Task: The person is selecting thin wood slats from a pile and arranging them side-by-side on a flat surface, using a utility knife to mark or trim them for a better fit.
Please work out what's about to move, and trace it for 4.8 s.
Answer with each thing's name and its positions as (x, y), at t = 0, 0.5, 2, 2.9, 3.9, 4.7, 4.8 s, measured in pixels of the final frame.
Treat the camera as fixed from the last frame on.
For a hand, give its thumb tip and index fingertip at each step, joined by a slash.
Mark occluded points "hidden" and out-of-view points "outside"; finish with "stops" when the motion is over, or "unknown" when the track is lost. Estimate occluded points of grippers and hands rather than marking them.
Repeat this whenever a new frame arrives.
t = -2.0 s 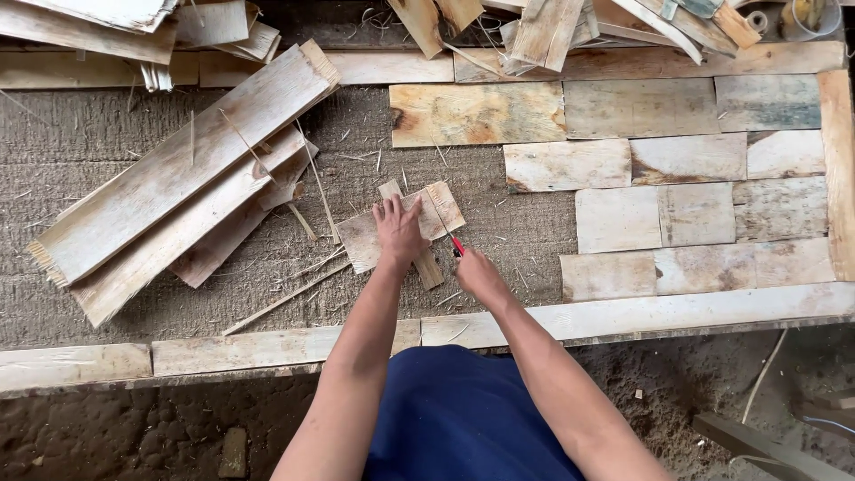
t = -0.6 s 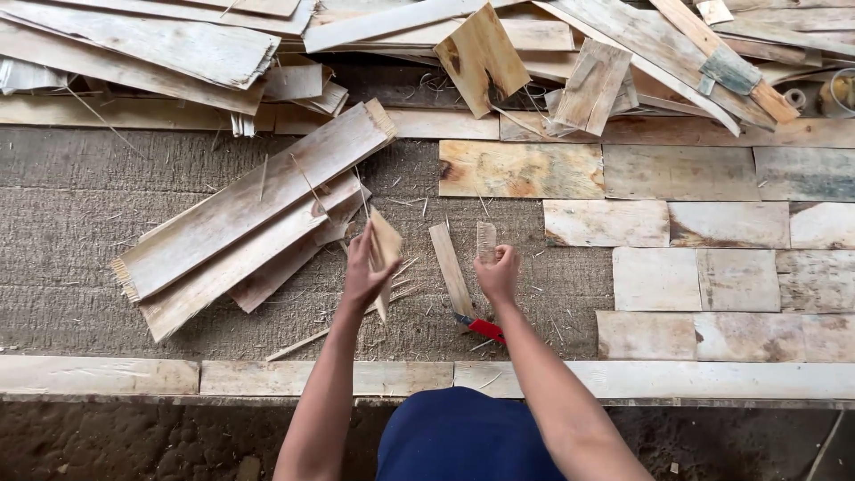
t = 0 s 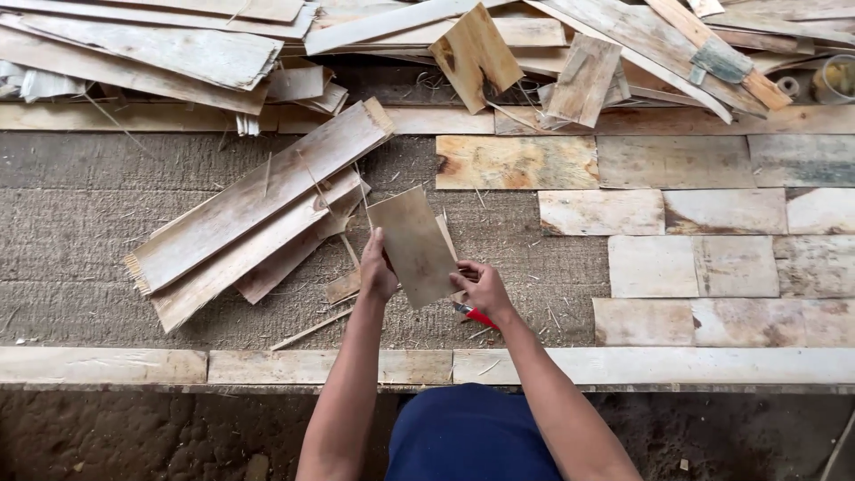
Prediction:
short rectangular wood slat: (413, 247) (453, 259) (385, 340) (373, 360) (375, 331) (339, 320) (337, 318)
red utility knife: (478, 317) (478, 317) (478, 317) (459, 281) (507, 298) (434, 304) (425, 303)
narrow wooden guide strip: (446, 240) (446, 240) (446, 240) (455, 257) (498, 259) (426, 260) (411, 257)
left hand: (381, 227)/(390, 222) (422, 235)/(430, 229) (365, 297)/(381, 295) (357, 320)/(373, 314) (363, 287)/(381, 281) (330, 275)/(351, 269) (327, 274)/(349, 268)
right hand: (450, 274)/(453, 267) (519, 271)/(491, 300) (446, 235)/(451, 235) (452, 308)/(467, 289) (512, 310)/(510, 295) (427, 312)/(430, 301) (415, 311)/(419, 302)

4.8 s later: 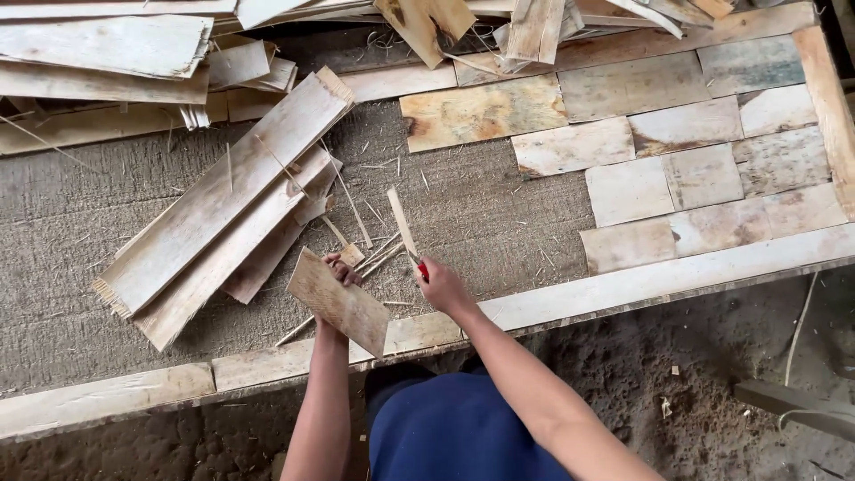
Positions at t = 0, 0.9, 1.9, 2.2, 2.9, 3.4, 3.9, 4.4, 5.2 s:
short rectangular wood slat: (339, 302) (345, 301) (444, 224) (452, 209) (469, 174) (470, 160) (469, 159) (463, 166) (458, 176)
red utility knife: (422, 270) (429, 266) (520, 226) (536, 218) (543, 179) (543, 162) (542, 168) (543, 171) (521, 169)
left hand: (320, 260)/(340, 249) (328, 257)/(349, 244) (396, 239)/(386, 222) (406, 231)/(395, 217) (449, 208)/(421, 183) (449, 195)/(423, 171) (448, 197)/(422, 170) (428, 196)/(430, 189) (439, 208)/(413, 195)
right hand: (416, 279)/(417, 269) (425, 277)/(418, 265) (489, 215)/(496, 203) (505, 210)/(509, 203) (518, 179)/(520, 175) (520, 161)/(521, 162) (520, 168)/(522, 169) (522, 166)/(523, 169) (509, 177)/(509, 167)

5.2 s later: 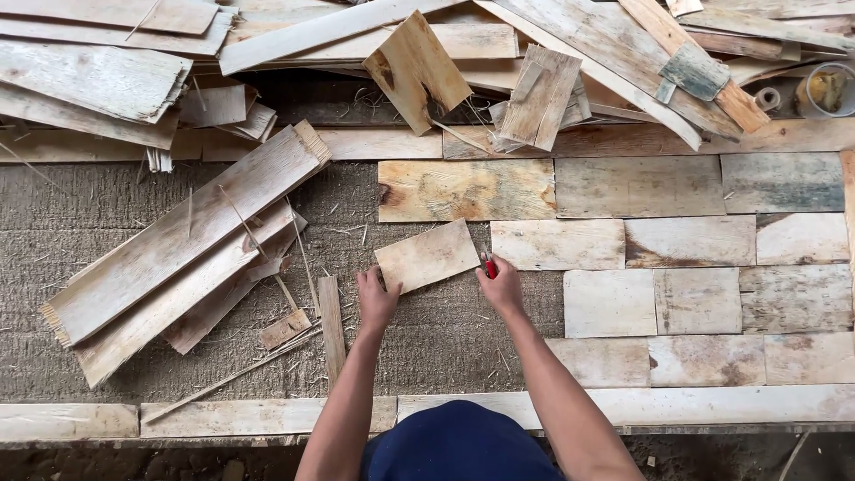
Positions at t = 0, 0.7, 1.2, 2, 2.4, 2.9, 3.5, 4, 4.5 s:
short rectangular wood slat: (427, 258) (436, 248) stops
red utility knife: (490, 270) (505, 275) (503, 288) (509, 287) (509, 288) (512, 291) (513, 291) (513, 292) (492, 321)
left hand: (403, 287)/(379, 268) (414, 282)/(385, 251) (408, 281)/(390, 253) (413, 278)/(394, 250) (412, 277)/(393, 251) (410, 276)/(392, 253) (409, 276)/(393, 253) (404, 280)/(386, 263) (353, 347)/(327, 339)
right hand: (479, 273)/(483, 259) (487, 277)/(489, 272) (483, 283)/(484, 276) (491, 277)/(493, 272) (491, 277)/(494, 272) (495, 282)/(497, 276) (495, 283)/(496, 278) (497, 281)/(497, 278) (480, 299)/(477, 298)

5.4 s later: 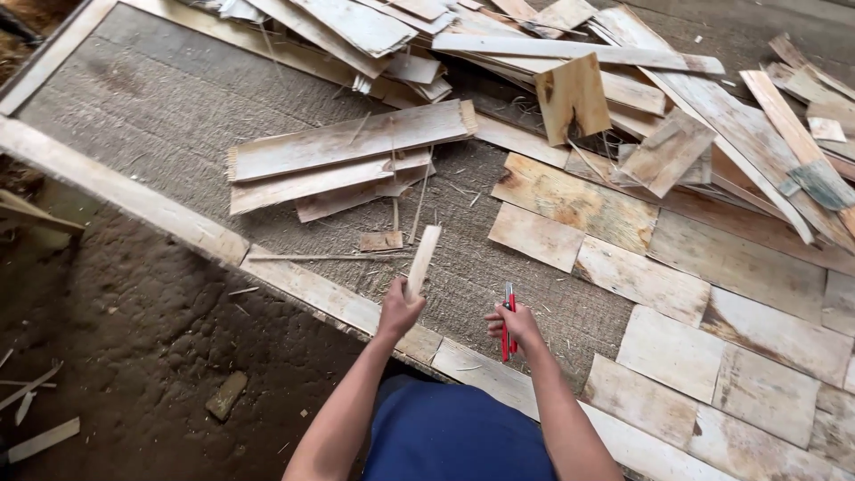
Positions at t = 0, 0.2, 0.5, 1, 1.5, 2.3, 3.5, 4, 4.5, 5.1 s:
red utility knife: (509, 322) (497, 334) (484, 328) (452, 294) (443, 280) (449, 274) (456, 281) (459, 279) (458, 275) (455, 228)
narrow wooden guide strip: (421, 265) (412, 290) (394, 306) (356, 282) (354, 235) (372, 155) (362, 157) (353, 134) (360, 149) (345, 148)
long slat with frayed ends: (351, 140) (351, 140) (351, 140) (351, 140) (351, 140) (351, 140) (344, 141) (340, 126) (345, 140) (344, 134)
left hand: (426, 304)/(413, 284) (412, 326)/(400, 308) (391, 343)/(384, 327) (349, 313)/(357, 310) (331, 254)/(338, 247) (351, 160)/(374, 145) (349, 166)/(349, 152) (333, 141)/(338, 136) (342, 155)/(350, 147) (332, 153)/(344, 121)
right hand: (494, 306)/(494, 308) (479, 317)/(481, 318) (470, 312)/(471, 312) (438, 300)/(466, 280) (426, 291)/(454, 279) (430, 275)/(450, 272) (440, 284)/(447, 291) (444, 284)/(447, 289) (444, 280)/(446, 288) (443, 228)/(441, 243)

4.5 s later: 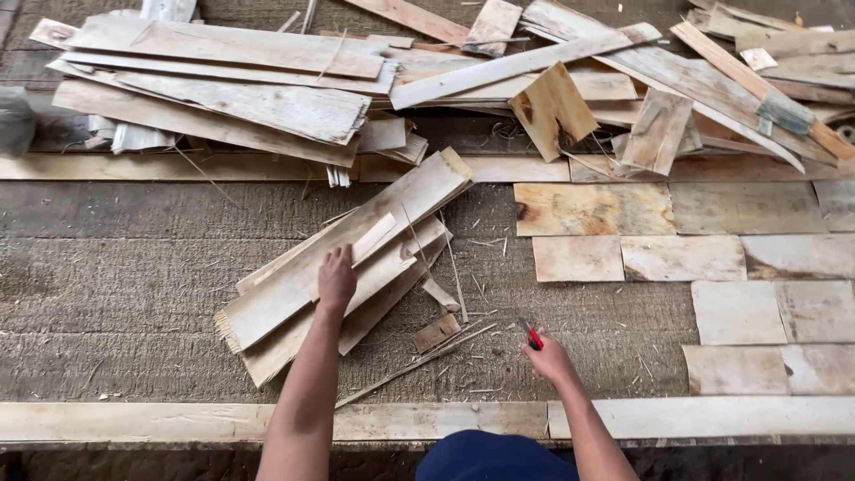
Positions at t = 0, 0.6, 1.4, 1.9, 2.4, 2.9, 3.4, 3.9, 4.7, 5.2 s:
red utility knife: (533, 338) (520, 300) (383, 82) (366, 58) (378, 8) (369, 45) (333, 102) (320, 109) (283, 213) (425, 225)
narrow wooden guide strip: (361, 247) (343, 253) (353, 263) (351, 265) (351, 265) (350, 264) (353, 264) (354, 263) (344, 278) (314, 277)
long brown-stained slat: (227, 48) (227, 48) (227, 48) (231, 35) (257, 15) (266, 37) stops
long whitish slat with knots: (240, 104) (240, 104) (240, 104) (240, 104) (240, 104) (240, 104) (244, 106) (224, 106) (199, 166) (300, 188)
left hand: (348, 264)/(351, 251) (335, 267)/(333, 228) (342, 276)/(335, 237) (339, 278)/(334, 239) (340, 280)/(333, 239) (341, 278)/(334, 239) (345, 269)/(337, 240) (345, 273)/(336, 239) (353, 276)/(348, 260) (347, 262)/(341, 247)
right hand: (524, 351)/(526, 355) (509, 306)/(512, 320) (378, 87)/(381, 80) (370, 57)/(369, 60) (367, 12)/(367, 17) (359, 50)/(361, 52) (328, 127)/(353, 115) (301, 125)/(315, 115) (260, 231)/(276, 218) (409, 257)/(410, 246)

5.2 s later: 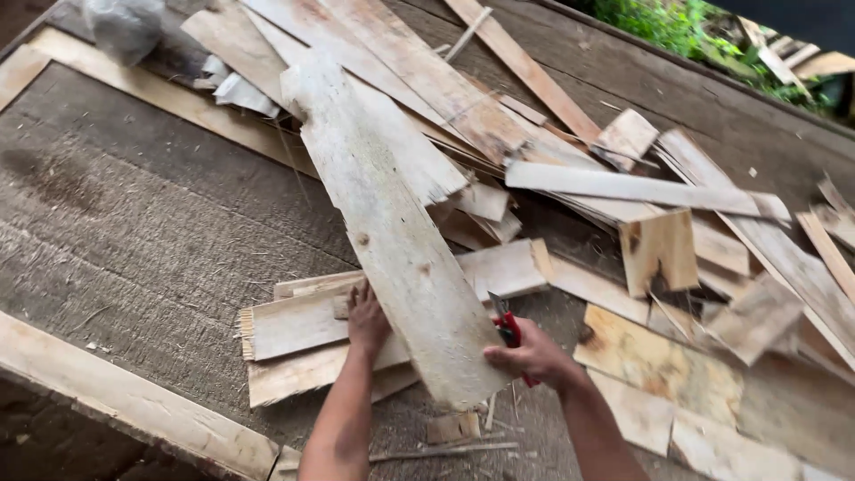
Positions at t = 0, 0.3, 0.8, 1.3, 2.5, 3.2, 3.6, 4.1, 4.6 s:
red utility knife: (512, 337) (603, 427) outside outside outside outside outside outside outside
narrow wooden guide strip: (350, 307) (377, 281) (401, 312) (396, 385) (454, 466) (511, 427) (543, 417) (572, 422) (591, 439)
long whitish slat with knots: (394, 234) (478, 261) (480, 322) (448, 364) (502, 463) (493, 450) (497, 457) (493, 457) (512, 473)
left hand: (389, 306)/(390, 287) (366, 293)/(371, 275) (401, 317)/(425, 324) (431, 385)/(414, 383) outside (490, 461)/(500, 464) (520, 437)/(527, 423) (538, 444)/(540, 433) (558, 463)/(558, 449)
right hand: (482, 365)/(484, 350) (574, 431)/(582, 423) outside outside outside outside outside outside outside

